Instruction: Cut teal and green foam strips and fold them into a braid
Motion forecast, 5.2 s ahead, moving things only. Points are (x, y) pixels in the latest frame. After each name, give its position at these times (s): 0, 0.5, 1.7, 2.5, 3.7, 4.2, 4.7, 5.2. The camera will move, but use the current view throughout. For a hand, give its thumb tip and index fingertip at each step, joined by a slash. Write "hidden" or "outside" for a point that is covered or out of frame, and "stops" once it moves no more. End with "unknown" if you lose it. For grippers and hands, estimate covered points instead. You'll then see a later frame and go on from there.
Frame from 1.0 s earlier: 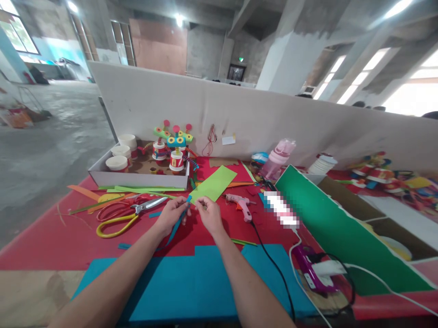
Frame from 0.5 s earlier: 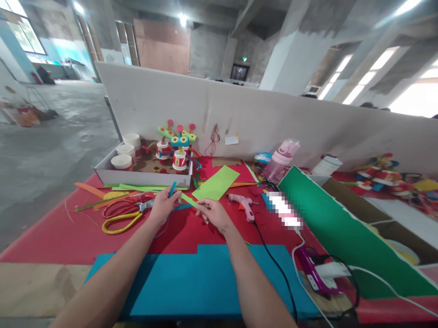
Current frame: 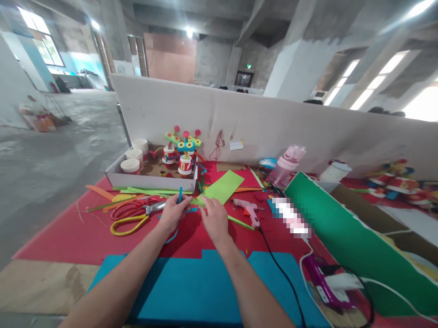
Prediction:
teal foam strip: (177, 228) (177, 233) (228, 253) (223, 256) stops
green foam strip: (201, 203) (206, 221) (170, 253) (167, 261) (162, 264) stops
pink hot glue gun: (248, 209) (248, 209) (248, 209) (251, 209) (225, 218) (219, 220) stops
left hand: (192, 197)/(187, 202) (200, 210)/(196, 212) (200, 208)/(196, 208) (202, 212)/(198, 212) stops
right hand: (201, 205)/(199, 198) (202, 203)/(197, 201) (208, 202)/(205, 206) (253, 206)/(253, 211) (218, 223)/(217, 217) (214, 226)/(212, 216) stops

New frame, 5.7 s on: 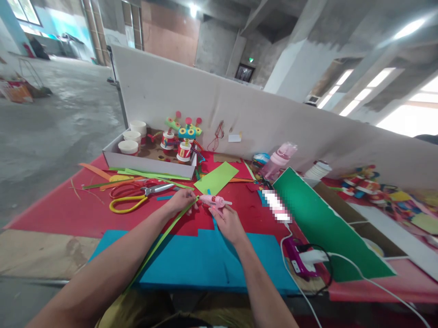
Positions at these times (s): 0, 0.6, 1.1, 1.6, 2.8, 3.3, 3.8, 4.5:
teal foam strip: (218, 235) (218, 235) (218, 235) (218, 235) (220, 234) (206, 234) stops
pink hot glue gun: (216, 201) (225, 200) (249, 200) stops
right hand: (212, 208)/(208, 200) (217, 207)/(220, 208) (245, 201)/(246, 211) (236, 196)/(239, 199) (211, 189)/(209, 190) (200, 194)/(202, 197) stops

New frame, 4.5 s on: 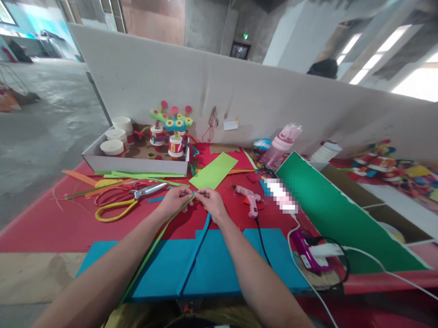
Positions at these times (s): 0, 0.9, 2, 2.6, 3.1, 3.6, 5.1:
teal foam strip: (203, 237) (208, 225) (193, 164) (187, 169) (187, 169) (188, 165) (192, 168)
green foam strip: (159, 237) (166, 245) (228, 181) (216, 184) (216, 183) (219, 185) (225, 198)
left hand: (195, 195)/(192, 197) (188, 190)/(185, 192) (191, 188)/(191, 189) (189, 187)/(186, 192) (189, 187)/(186, 192) (193, 192)/(189, 194) (193, 193)/(189, 195)

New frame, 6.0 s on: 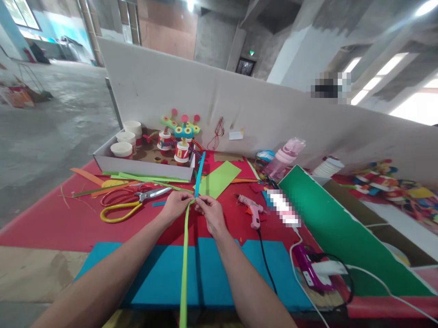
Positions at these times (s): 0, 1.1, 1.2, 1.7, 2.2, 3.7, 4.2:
teal foam strip: (199, 174) (214, 182) (214, 182) (212, 182) (219, 191) (221, 199) (210, 245)
green foam strip: (185, 255) (154, 170) (155, 169) (159, 168) (185, 164) (195, 169) (200, 164)

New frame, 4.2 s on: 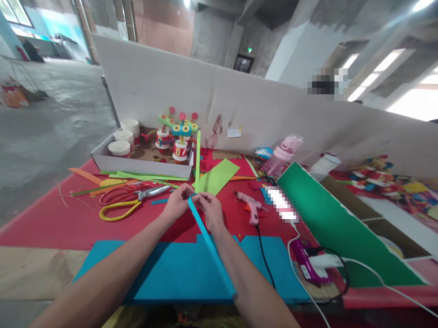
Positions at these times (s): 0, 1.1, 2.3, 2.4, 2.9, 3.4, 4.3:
teal foam strip: (209, 241) (141, 188) (174, 153) (178, 153) (195, 156) (195, 154) (194, 157)
green foam strip: (198, 162) (203, 177) (232, 186) (228, 186) (233, 190) (232, 194) (234, 197)

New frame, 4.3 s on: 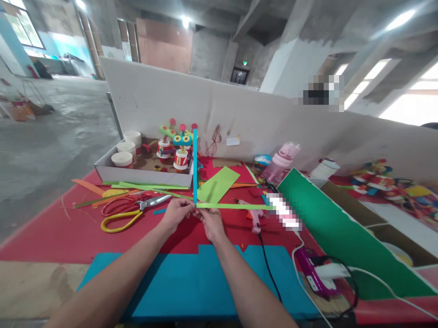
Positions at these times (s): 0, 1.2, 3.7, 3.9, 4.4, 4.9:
teal foam strip: (195, 167) (209, 168) (238, 186) (244, 188) (241, 190) (241, 199)
green foam strip: (235, 206) (146, 203) (190, 166) (195, 162) (187, 162) (197, 162)
left hand: (196, 205)/(195, 209) (197, 203)/(193, 207) (151, 290)/(158, 282) (197, 217)/(190, 221) (202, 203)/(198, 203) (202, 203)/(198, 205)
right hand: (196, 205)/(198, 205) (198, 203)/(199, 206) (202, 200)/(204, 203) (206, 198)/(206, 201) (201, 200)/(204, 203) (201, 201)/(201, 202)

